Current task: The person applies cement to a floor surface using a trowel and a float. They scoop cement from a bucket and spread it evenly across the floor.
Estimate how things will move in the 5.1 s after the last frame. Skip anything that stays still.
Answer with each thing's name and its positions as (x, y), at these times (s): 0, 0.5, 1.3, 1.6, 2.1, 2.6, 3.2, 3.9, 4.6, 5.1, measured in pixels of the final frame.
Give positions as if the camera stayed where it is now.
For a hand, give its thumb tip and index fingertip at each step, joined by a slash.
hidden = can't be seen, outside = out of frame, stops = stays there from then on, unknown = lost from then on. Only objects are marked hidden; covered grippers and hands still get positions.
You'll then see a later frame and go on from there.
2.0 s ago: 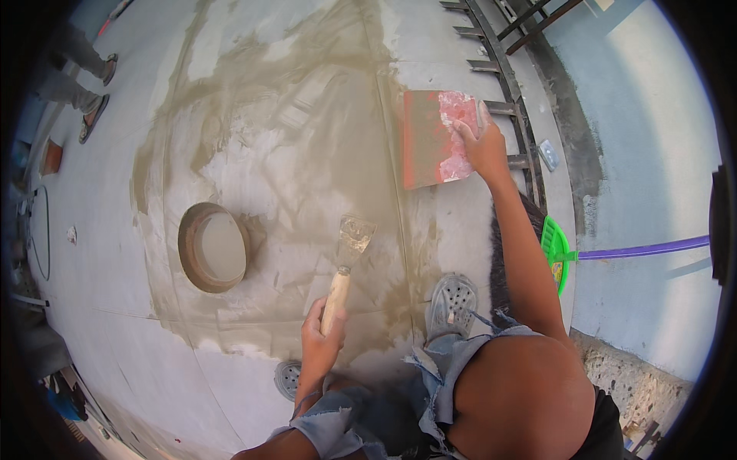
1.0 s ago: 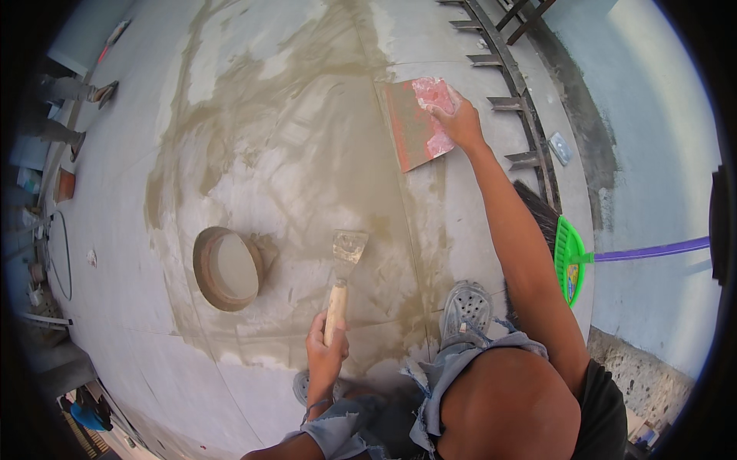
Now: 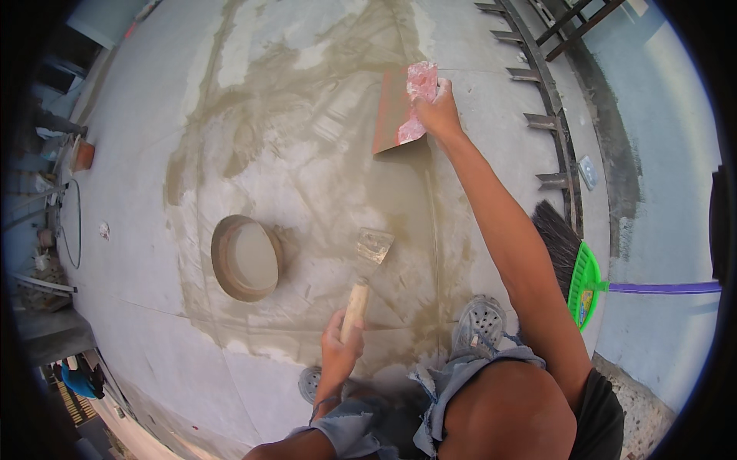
red plastic float scraper: (405, 108) (382, 50) (375, 116) (357, 140) (330, 106) (369, 178) (390, 210) (406, 232) (414, 271) (459, 207)
wooden-handled putty knife: (362, 283) (351, 293) (352, 293) (348, 294) (360, 293) (337, 302) (311, 311) (316, 304) (317, 298) (328, 293)
left hand: (359, 318)/(357, 313) (351, 328)/(345, 320) (350, 328)/(346, 319) (347, 332)/(341, 320) (357, 333)/(353, 319) (337, 340)/(333, 328) (313, 346)/(316, 341) (317, 341)/(319, 334) (319, 336)/(321, 329) (325, 329)/(330, 332)
right hand: (416, 97)/(435, 81) (409, 49)/(398, 40) (396, 99)/(382, 98) (384, 119)/(370, 125) (357, 87)/(346, 87) (384, 156)/(371, 168) (403, 204)/(396, 210) (417, 244)/(409, 246) (439, 280)/(425, 283) (487, 212)/(457, 211)

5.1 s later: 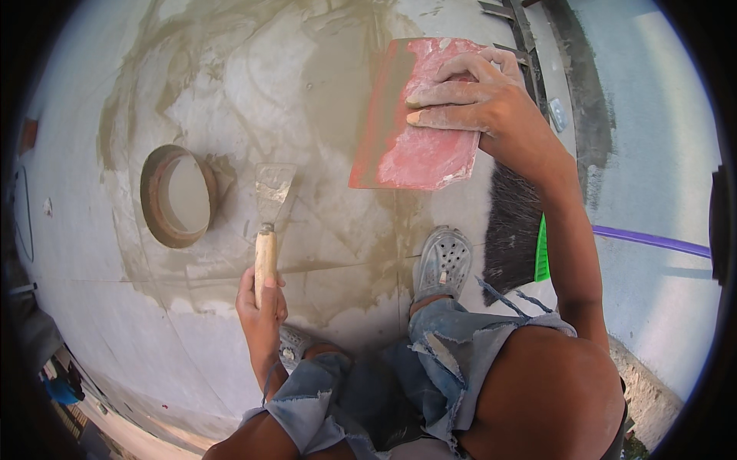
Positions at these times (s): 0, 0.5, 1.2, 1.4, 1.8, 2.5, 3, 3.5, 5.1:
red plastic float scraper: (421, 115) (390, 200) (418, 163) (406, 169) (363, 195) (360, 175) (290, 197) (372, 105) (325, 21)
wooden-handled putty knife: (267, 229) (260, 228) (265, 227) (268, 228) (264, 228) (254, 228) (224, 234) (247, 231) (278, 232)
left hand: (267, 272)/(274, 276) (266, 272)/(269, 264) (270, 272)/(269, 263) (273, 271)/(272, 261) (272, 271)/(271, 263) (264, 275)/(261, 266) (239, 279)/(243, 273) (260, 276)/(257, 266) (285, 278)/(279, 267)
right hand: (456, 123)/(420, 118) (412, 209)/(410, 198) (433, 160)/(432, 153) (421, 166)/(420, 160) (379, 188)/(381, 179) (374, 166)/(372, 154) (301, 188)/(298, 177) (379, 89)/(377, 80) outside/(353, 4)

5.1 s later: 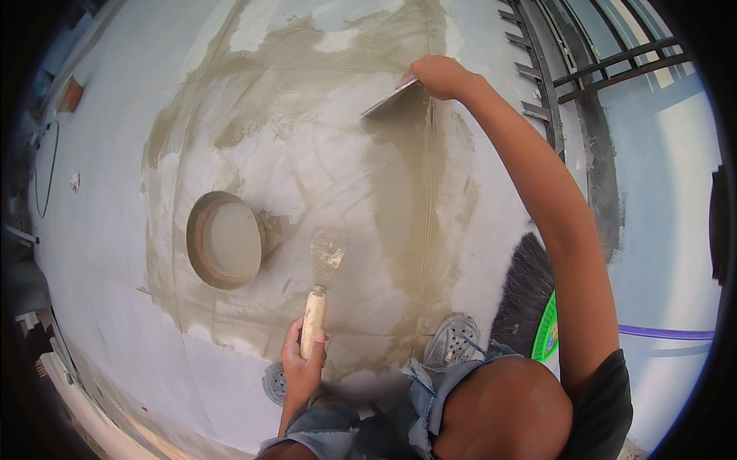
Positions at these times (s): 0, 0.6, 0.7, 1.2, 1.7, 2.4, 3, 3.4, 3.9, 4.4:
red plastic float scraper: (391, 98) (478, 122) (472, 145) (462, 229) (393, 222) (436, 235) (472, 235) (433, 257) (470, 247) (473, 251)
wooden-handled putty knife: (319, 290) (337, 275) (347, 268) (329, 276) (312, 273) (320, 272) (321, 271) (323, 269) stops
left hand: (320, 331)/(312, 319) (329, 317)/(329, 308) (337, 312)/(336, 300) (326, 315)/(324, 306) (307, 313)/(311, 310) (317, 311)/(321, 308) (319, 314)/(318, 304) (320, 312)/(319, 303) stops
right hand: (432, 86)/(419, 86) (488, 144)/(485, 135) (485, 169)/(482, 159) (472, 225)/(470, 214) (405, 218)/(419, 188) (451, 230)/(463, 199) (483, 233)/(493, 205) (446, 253)/(456, 224) (482, 244)/(493, 220) (486, 247)/(493, 226)

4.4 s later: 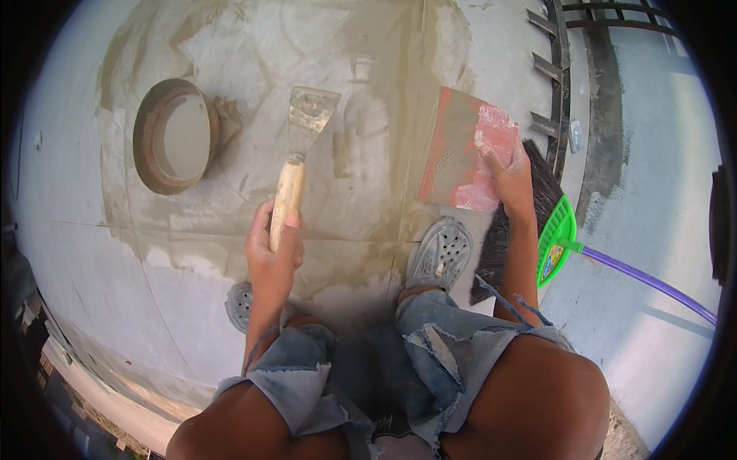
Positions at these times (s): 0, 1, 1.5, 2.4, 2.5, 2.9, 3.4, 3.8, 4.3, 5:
red plastic float scraper: (470, 151) (440, 160) (465, 104) (393, 192) (395, 165) (400, 73) (355, 98) (358, 68) (383, 4) (374, 152)
wooden-handled putty knife: (295, 160) (278, 156) (283, 157) (252, 159) (253, 158) (253, 161) (256, 161) (247, 163) (261, 158) (261, 159)
left hand: (290, 212)/(291, 202) (276, 211)/(278, 201) (279, 213)/(281, 203) (254, 212)/(260, 205) (255, 211)/(262, 207) (254, 212)/(261, 211) (256, 211)/(261, 210) (251, 213)/(257, 212) (252, 212)/(259, 212) (262, 211)/(267, 212)
right hand: (486, 147)/(494, 127) (457, 181)/(463, 151) (477, 111)/(484, 84) (400, 222)/(371, 197) (396, 197)/(370, 168) (378, 92)/(369, 51) (332, 118)/(333, 77) (325, 80)/(339, 49) (353, 41)/(373, 9) (381, 155)/(373, 135)

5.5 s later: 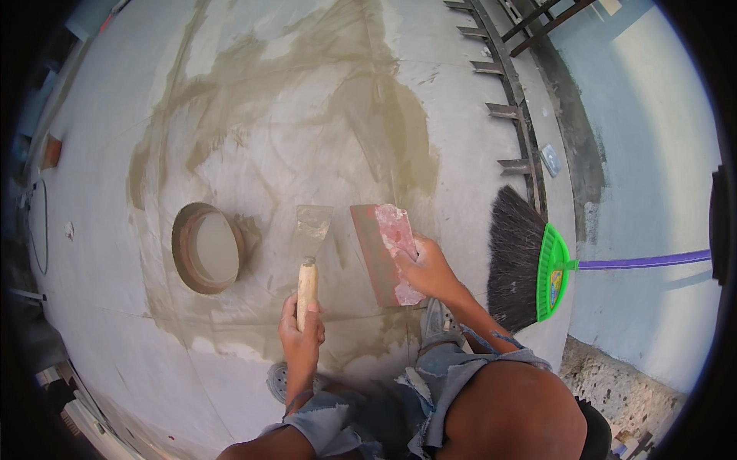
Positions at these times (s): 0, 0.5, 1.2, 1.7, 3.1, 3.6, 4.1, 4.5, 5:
red plastic float scraper: (387, 254) (389, 253) (452, 203) (435, 127) (467, 157) (440, 131) (430, 117) (437, 129) (412, 116)
right hand: (397, 250)/(390, 238) (398, 248)/(394, 239) (468, 195)/(470, 182) (450, 116)/(453, 109) (481, 145)/(483, 136) (455, 115)/(459, 106) (445, 103)/(450, 96) (448, 116)/(453, 109) (428, 111)/(426, 95)

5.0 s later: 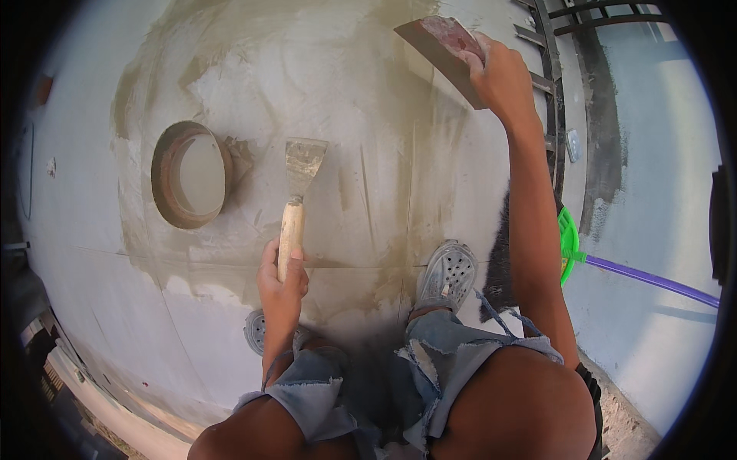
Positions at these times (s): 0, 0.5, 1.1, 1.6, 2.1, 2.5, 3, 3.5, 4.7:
red plastic float scraper: (447, 58) (403, 146) (448, 136) (371, 222) (432, 180) (403, 272) (397, 194) (370, 224) (464, 184)
wooden-handled putty knife: (295, 201) (281, 204) (281, 204) (267, 197) (289, 187) (283, 175) (288, 215) (278, 213) (301, 217)
left hand: (295, 248)/(293, 239) (284, 251)/(283, 243) (283, 251)/(285, 245) (275, 248)/(273, 238) (292, 237)/(295, 229) (278, 220)/(287, 223) (288, 265)/(287, 255) (282, 255)/(288, 257) (298, 267)/(297, 257)
right hand: (466, 55)/(466, 40) (443, 152)/(426, 138) (469, 141)/(468, 122) (389, 232)/(393, 207) (441, 211)/(454, 182) (422, 295)/(423, 273) (413, 206)/(415, 195) (396, 233)/(395, 219) (478, 186)/(486, 168)

